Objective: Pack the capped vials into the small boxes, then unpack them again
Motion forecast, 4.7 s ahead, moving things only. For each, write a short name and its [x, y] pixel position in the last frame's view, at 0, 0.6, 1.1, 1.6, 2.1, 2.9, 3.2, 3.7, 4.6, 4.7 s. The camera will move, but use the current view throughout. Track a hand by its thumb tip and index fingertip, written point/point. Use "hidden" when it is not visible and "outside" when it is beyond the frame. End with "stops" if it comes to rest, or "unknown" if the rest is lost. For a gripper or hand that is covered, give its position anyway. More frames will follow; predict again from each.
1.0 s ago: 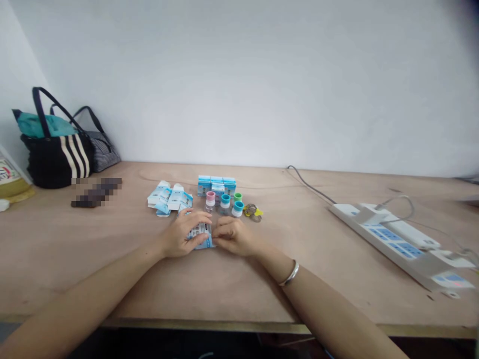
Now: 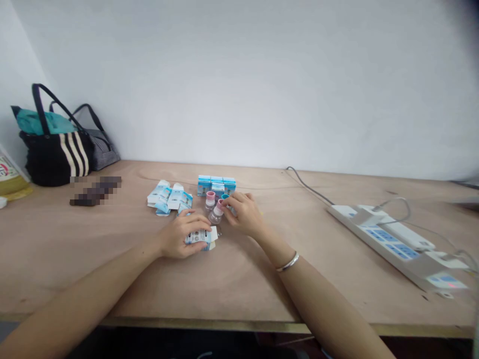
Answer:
small blue and white box: [201, 238] [200, 239] [197, 238] [197, 238] [207, 235] [213, 231] [212, 234] stops
metal ring with yellow tab: hidden hidden [231, 244] [250, 219] stops
left hand: [204, 244]/[211, 231] [203, 244]/[210, 232] [200, 249]/[208, 224] [193, 247]/[202, 227] [205, 246]/[213, 223] [203, 232]/[205, 220] [203, 247]/[205, 222] [192, 229]/[206, 219] [200, 231]/[210, 222] [201, 225]/[210, 218]
right hand: [223, 206]/[224, 207] [223, 213]/[224, 211] [233, 245]/[234, 244] [250, 221]/[254, 225] [226, 221]/[229, 213] [214, 241]/[213, 220] [212, 245]/[219, 233] [212, 241]/[217, 229] [223, 230]/[217, 225] [223, 224]/[222, 223]

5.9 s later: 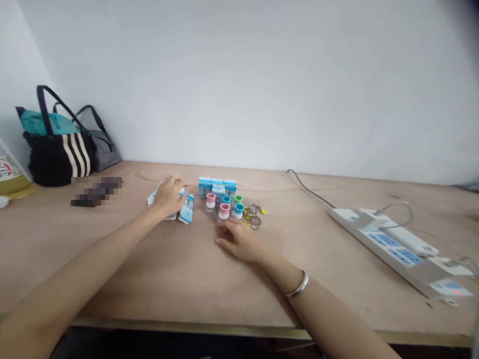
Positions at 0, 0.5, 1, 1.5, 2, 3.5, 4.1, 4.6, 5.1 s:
small blue and white box: [205, 186] [202, 181] [206, 228] [207, 231] [210, 233] [204, 240] stops
green-capped clear vial: hidden hidden hidden hidden hidden hidden [227, 206] [212, 205] [209, 211]
left hand: [184, 193]/[187, 185] [201, 181]/[201, 171] [205, 229]/[204, 209] [206, 239]/[206, 216] [209, 244]/[206, 206] [206, 245]/[212, 229] [205, 247]/[215, 231] stops
right hand: [219, 240]/[219, 231] [218, 240]/[219, 230] [216, 237]/[218, 216] [208, 229]/[211, 222] [215, 214]/[218, 209] [217, 243]/[220, 249] [236, 206]/[238, 207] [218, 203]/[218, 202] [222, 209]/[222, 208]

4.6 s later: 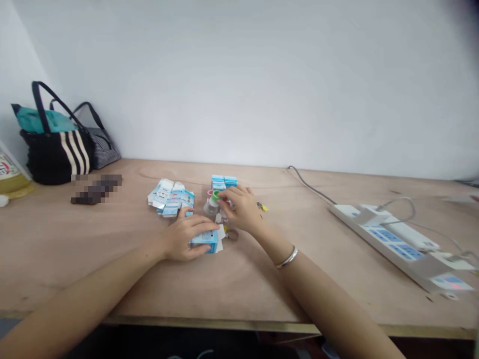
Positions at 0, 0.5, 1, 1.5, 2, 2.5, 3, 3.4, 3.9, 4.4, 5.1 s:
small blue and white box: [207, 239] [205, 238] [205, 238] [208, 237] [214, 236] [213, 235] [215, 231] [215, 233] [215, 247] [159, 185] hidden
metal ring with yellow tab: [231, 234] [231, 234] [242, 229] [250, 209] stops
left hand: [207, 245]/[219, 228] [207, 247]/[216, 226] [199, 246]/[207, 225] [203, 245]/[210, 223] [212, 251]/[214, 223] [199, 224]/[209, 220] [201, 239]/[213, 218] [204, 238]/[212, 234] [207, 239]/[204, 241] [158, 189]/[155, 182] [210, 181]/[224, 182]
right hand: [219, 200]/[219, 200] [223, 207]/[224, 205] [249, 235]/[251, 238] [258, 213]/[260, 215] [216, 238]/[221, 226] [218, 243]/[226, 234] [219, 240]/[215, 221] [227, 241]/[220, 239] [223, 244]/[228, 243] [218, 244]/[216, 233] [218, 251]/[218, 242]

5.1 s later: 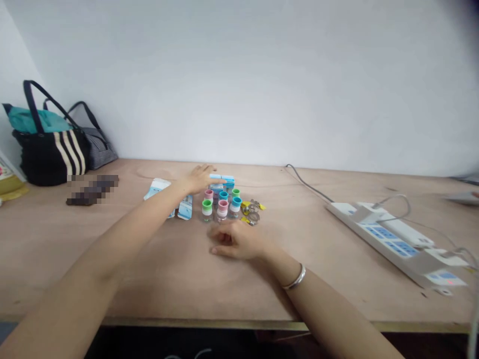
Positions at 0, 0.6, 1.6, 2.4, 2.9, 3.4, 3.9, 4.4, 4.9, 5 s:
small blue and white box: [216, 186] [184, 182] [208, 227] [209, 228] [208, 231] [203, 230] [203, 235] [201, 238] [201, 236] [204, 234]
pink-capped clear vial: hidden hidden hidden hidden [206, 225] [220, 223] [233, 222] [231, 213] stops
left hand: [206, 180]/[221, 182] [170, 174]/[186, 171] [207, 235]/[211, 214] [209, 235]/[206, 209] [210, 238]/[207, 214] [211, 236]/[212, 214] [210, 242]/[216, 221] [208, 248]/[216, 225] [203, 244]/[210, 223] [205, 243]/[211, 223]
right hand: [215, 251]/[215, 241] [205, 241]/[204, 223] [205, 227]/[207, 214] [218, 203]/[220, 200] [216, 219]/[219, 219] [221, 233]/[222, 239] [243, 215]/[246, 219] [234, 210]/[236, 212] [243, 241]/[242, 241] [250, 237]/[249, 240]

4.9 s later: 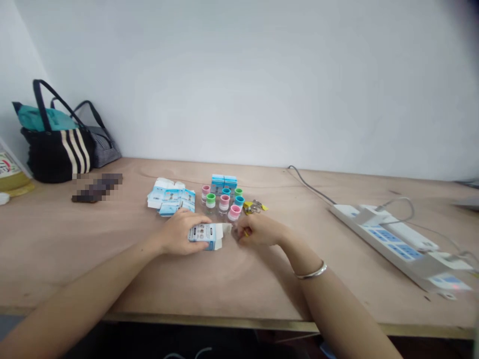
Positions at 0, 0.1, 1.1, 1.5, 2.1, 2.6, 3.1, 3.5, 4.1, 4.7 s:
small blue and white box: [205, 234] [208, 233] [217, 233] [211, 236] [210, 238] [210, 236] [191, 200] [172, 195] [162, 195] [162, 195]
small blue and white box: [218, 182] [218, 182] [218, 182] [218, 182] [218, 182] [218, 182] [218, 182] [218, 182] [218, 182] [220, 173]
metal ring with yellow tab: [239, 233] [246, 233] [267, 218] [267, 218] [267, 218] [267, 218] [267, 218] [267, 218] hidden hidden
left hand: [206, 243]/[213, 222] [208, 242]/[214, 222] [206, 246]/[211, 222] [201, 226]/[207, 217] [200, 241]/[209, 232] [202, 224]/[210, 221] [177, 199]/[181, 194] [175, 197]/[175, 197] [217, 241]/[221, 230] [241, 236]/[241, 223]
right hand: [246, 241]/[245, 241] [253, 237]/[252, 240] [220, 238]/[215, 224] [216, 241]/[209, 228] [216, 247]/[209, 236] [221, 225]/[221, 227] [220, 232]/[219, 214] [217, 241]/[212, 231] [232, 179]/[232, 173] [228, 177]/[231, 168]

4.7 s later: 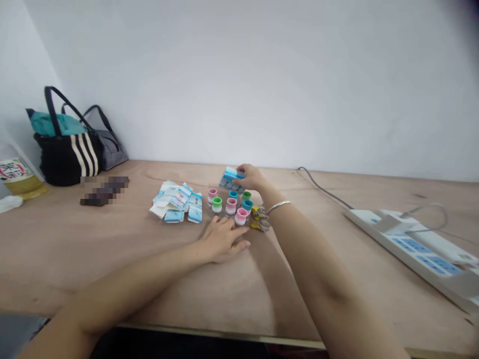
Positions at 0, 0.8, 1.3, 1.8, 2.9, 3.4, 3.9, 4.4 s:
small blue and white box: [228, 177] [218, 228] [212, 230] [212, 233] [210, 240] [205, 246] [197, 249] [199, 251]
small blue and white box: [237, 181] [236, 228] [247, 225] hidden hidden hidden [247, 231] [247, 231]
green-capped clear vial: hidden hidden hidden hidden hidden hidden [231, 231] [226, 210]
left hand: [250, 243]/[249, 229] [197, 232]/[199, 218] [213, 234]/[214, 215] [213, 234]/[212, 213] [214, 241]/[210, 208] [216, 243]/[216, 220] [209, 252]/[216, 228] [205, 260]/[214, 235]
right hand: [235, 180]/[238, 170] [230, 230]/[228, 213] [244, 227]/[238, 211] [213, 230]/[213, 215] [222, 225]/[220, 225] [223, 239]/[223, 240] [240, 226]/[246, 228] [233, 207]/[235, 207]

